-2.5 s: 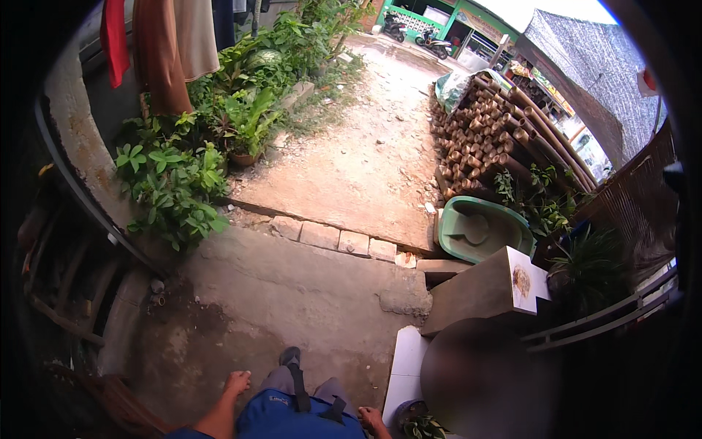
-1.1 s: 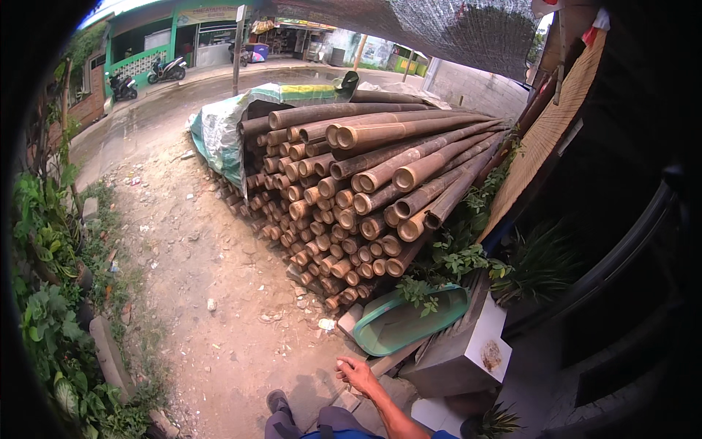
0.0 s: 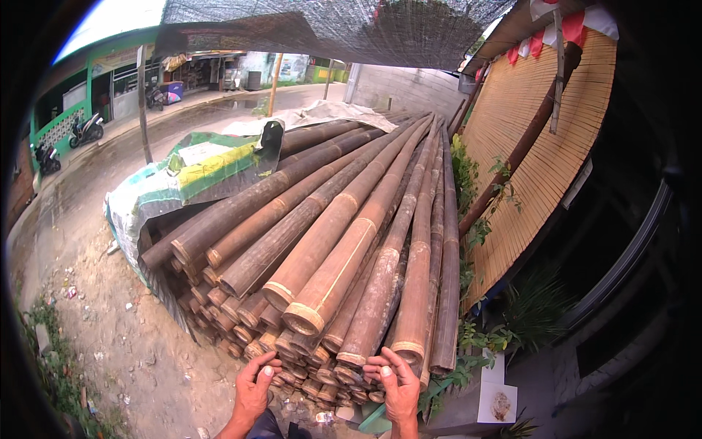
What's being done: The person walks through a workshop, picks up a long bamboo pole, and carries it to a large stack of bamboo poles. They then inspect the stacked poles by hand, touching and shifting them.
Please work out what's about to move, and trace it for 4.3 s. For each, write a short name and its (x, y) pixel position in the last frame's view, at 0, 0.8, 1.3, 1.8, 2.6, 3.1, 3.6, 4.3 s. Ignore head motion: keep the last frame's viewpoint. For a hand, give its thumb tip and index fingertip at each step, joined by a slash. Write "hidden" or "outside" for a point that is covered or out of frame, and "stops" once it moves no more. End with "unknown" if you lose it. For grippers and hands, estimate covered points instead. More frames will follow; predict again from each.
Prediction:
thick bamboo pole with a pale lengthwise stripe: (356, 236) (356, 236) (356, 236) (367, 220) (389, 227) (383, 234) (365, 214) (356, 206)
thick smooth reddish-brown bamboo pole: (335, 217) (335, 217) (335, 217) (335, 217) (348, 202) (349, 203) (346, 202) (336, 201)
left hand: (270, 369)/(273, 356) (303, 347)/(325, 319) (308, 343)/(334, 311) (309, 341)/(335, 300) (286, 297)/(288, 275) (292, 306)/(289, 268) (274, 323)/(281, 278) (296, 322)/(297, 289)
right hand: (384, 367)/(385, 349) (357, 353)/(382, 347) (344, 354)/(370, 347) (339, 336)/(360, 324) (392, 336)/(353, 324) (359, 348)/(361, 344) (314, 313)/(336, 298) (306, 310)/(329, 289)

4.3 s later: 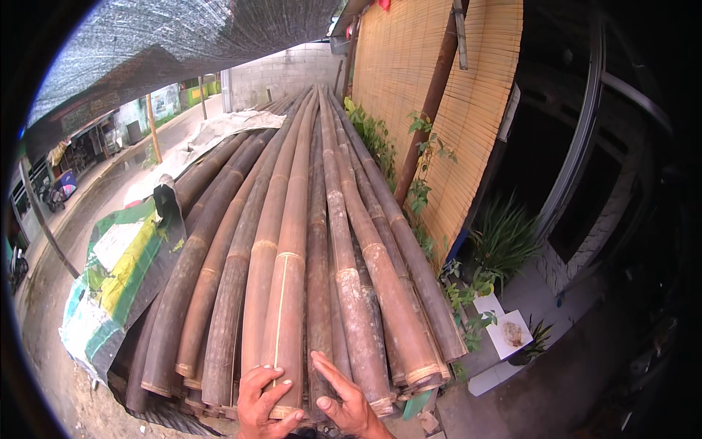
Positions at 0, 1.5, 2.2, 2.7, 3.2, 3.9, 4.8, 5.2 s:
white-speckled bamboo pole: (347, 274) (318, 267) (319, 266) (319, 266) (319, 266) (319, 266) hidden hidden
reddish bamboo pole with a white-scuffed joint: (375, 252) (375, 252) (375, 250) (376, 249) (375, 248) (362, 250) (338, 252) (338, 252)
left hand: (310, 417)/(289, 386) (294, 407)/(286, 395) (293, 406)/(284, 393) (290, 405)/(283, 393) (290, 405)/(284, 393) (239, 393)/(230, 378) (133, 365)/(115, 349) (121, 359)/(112, 339)
right hand: (312, 401)/(315, 361) (330, 393)/(344, 365) (442, 369)/(436, 352) (442, 356)/(430, 342) (440, 361)/(428, 342) (454, 350)/(441, 339) (469, 334)/(460, 326) (442, 418)/(442, 412)

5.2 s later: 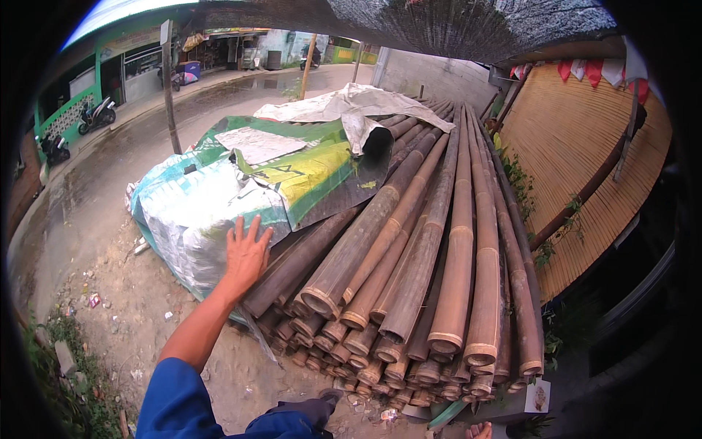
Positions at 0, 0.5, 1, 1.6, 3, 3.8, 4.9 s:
green, yellow and white tarp: (241, 187) (218, 164) (218, 165) stops
thick tan-brown bamboo pole: hidden (325, 174) (325, 174) (325, 174) (346, 173) (336, 180) (336, 180)
left hand: (265, 252)/(271, 228) (181, 168)/(193, 169) (152, 184)/(151, 188) (190, 172)/(188, 165) (316, 257)/(322, 239) (253, 253)/(252, 249) (261, 291)/(266, 299)
right hand: (485, 426)/(483, 423) outside (330, 383)/(336, 380) (327, 361)/(338, 356) (364, 293)/(379, 293) (328, 300)/(356, 302) (414, 341)/(417, 339)

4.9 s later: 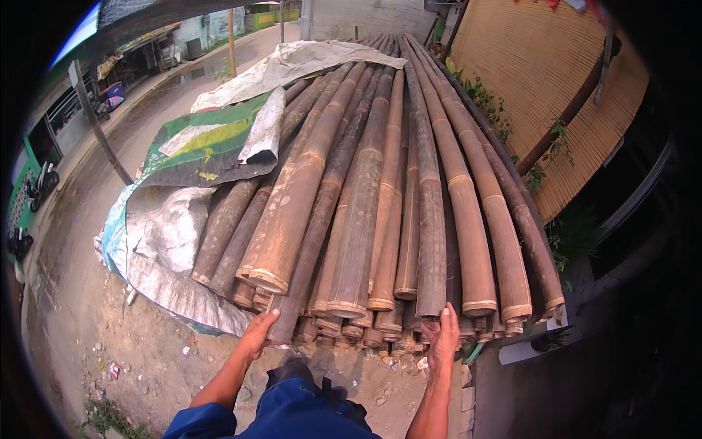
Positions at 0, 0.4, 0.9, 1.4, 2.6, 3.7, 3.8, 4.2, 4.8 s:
thick smooth reddish-brown bamboo pole: (461, 182) (461, 182) (461, 182) (461, 182) (446, 195) (500, 159) (496, 174) (490, 181) (495, 178)
weathered gray bamboo pole: (430, 184) (429, 181) (429, 183) (413, 169) (345, 164) stops
left hand: (276, 312)/(281, 313) (291, 332)/(284, 319) (408, 302)/(397, 277) (415, 277)/(404, 267) (440, 296)/(427, 274) (536, 278)/(520, 264) (526, 289)/(505, 280) (469, 274)/(458, 249) (413, 255)/(383, 235)
right hand: (446, 310)/(445, 303) (440, 295)/(427, 291) (443, 300)/(431, 296) (407, 298)/(412, 283) (450, 333)/(464, 322) (547, 307)/(575, 299) (544, 303)/(574, 297) (524, 292)/(532, 288) (535, 287)/(535, 281)

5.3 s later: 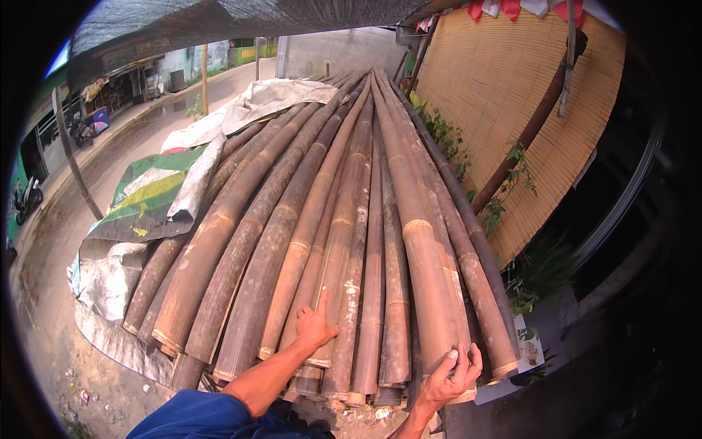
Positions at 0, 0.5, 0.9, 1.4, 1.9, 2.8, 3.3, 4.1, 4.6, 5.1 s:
thick smooth reddish-brown bamboo pole: (418, 227) (416, 227) (416, 227) (414, 223) (415, 222) (397, 222) stops
brown bamboo pole with thin pale streaks: (342, 224) (340, 224) (338, 224) (341, 222) (343, 217) (336, 196) stops
left hand: (336, 331)/(321, 288) (312, 359)/(298, 350) (307, 362)/(306, 369) (295, 353)/(320, 369) (299, 361)/(321, 367) (293, 339)/(314, 346) (291, 331)/(297, 322) (316, 326)/(307, 310) (319, 340)/(313, 307) (317, 340)/(314, 308)
right hand: (455, 356)/(458, 348) (455, 357)/(460, 351) (453, 358)/(460, 352) (455, 352)/(462, 348) (461, 352)/(466, 346) (449, 348)/(451, 344) (334, 323)/(331, 315) (340, 335)/(339, 325) (347, 344)/(366, 328) (437, 350)/(447, 340)

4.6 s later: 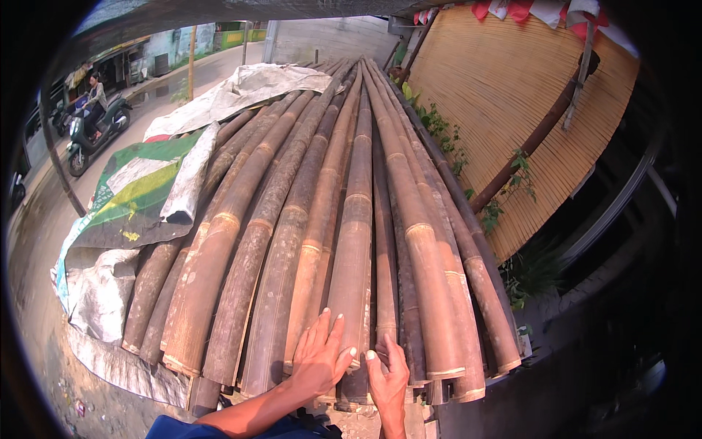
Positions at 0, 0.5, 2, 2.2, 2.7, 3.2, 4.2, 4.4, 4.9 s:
thick bamboo pole with a pale lengthwise stripe: (452, 269) (452, 269) (454, 269) (469, 261) (484, 255) (355, 252) (450, 405) outside outside
brown bamboo pole with thin pale streaks: (358, 203) (360, 203) (364, 206) (365, 206) (364, 207) (356, 214) (340, 227) stops
left hand: (348, 351)/(339, 319) (346, 352)/(339, 319) (319, 343)/(314, 316) (323, 342)/(313, 312) (332, 339)/(312, 300) (335, 351)/(310, 321) outside outside (401, 435)/(419, 427)
right hand: (376, 353)/(390, 336) (455, 352)/(463, 342) (489, 389)/(476, 363) (509, 388)/(500, 356) (439, 422)/(438, 373) (358, 391)/(369, 366) outside outside outside

